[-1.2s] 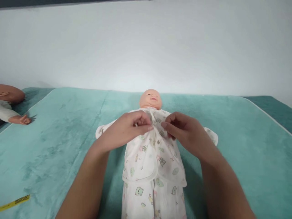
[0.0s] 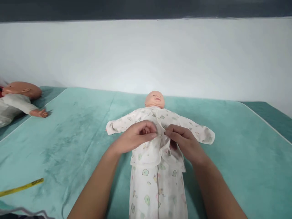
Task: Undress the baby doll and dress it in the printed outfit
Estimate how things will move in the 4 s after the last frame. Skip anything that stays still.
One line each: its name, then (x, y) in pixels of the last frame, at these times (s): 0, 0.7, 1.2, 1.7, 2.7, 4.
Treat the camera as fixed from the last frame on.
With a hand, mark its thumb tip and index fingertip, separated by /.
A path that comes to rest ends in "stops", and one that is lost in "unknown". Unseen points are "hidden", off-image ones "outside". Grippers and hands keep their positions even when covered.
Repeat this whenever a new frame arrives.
right hand: (165, 131)/(171, 143) (162, 136)/(164, 143) (161, 137)/(163, 144) (161, 137)/(162, 146) (158, 142)/(160, 140) (158, 138)/(160, 137)

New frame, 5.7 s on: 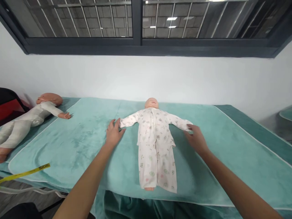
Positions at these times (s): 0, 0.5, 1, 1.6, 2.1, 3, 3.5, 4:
white printed baby shirt: (154, 127) (154, 128) (153, 129) (154, 131) (155, 134) stops
left hand: (124, 128)/(120, 119) (116, 122)/(117, 119) (113, 124)/(112, 119) (151, 108)/(152, 109) (155, 106)/(155, 107) (155, 105)/(155, 107) (154, 106)/(155, 107) (154, 107)/(155, 106)
right hand: (184, 132)/(185, 128) (194, 118)/(192, 117) (187, 117)/(186, 114) (158, 110)/(158, 112) (157, 107)/(156, 108) (156, 108)/(155, 108) (155, 110)/(153, 112) (157, 110)/(153, 110)

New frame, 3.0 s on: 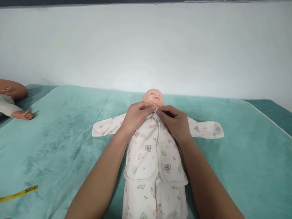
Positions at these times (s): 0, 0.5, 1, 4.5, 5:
white printed baby shirt: (155, 146) (156, 147) (156, 146) (161, 134) (161, 134)
right hand: (159, 112)/(157, 112) (156, 117)/(152, 119) (160, 118)/(154, 116) unknown

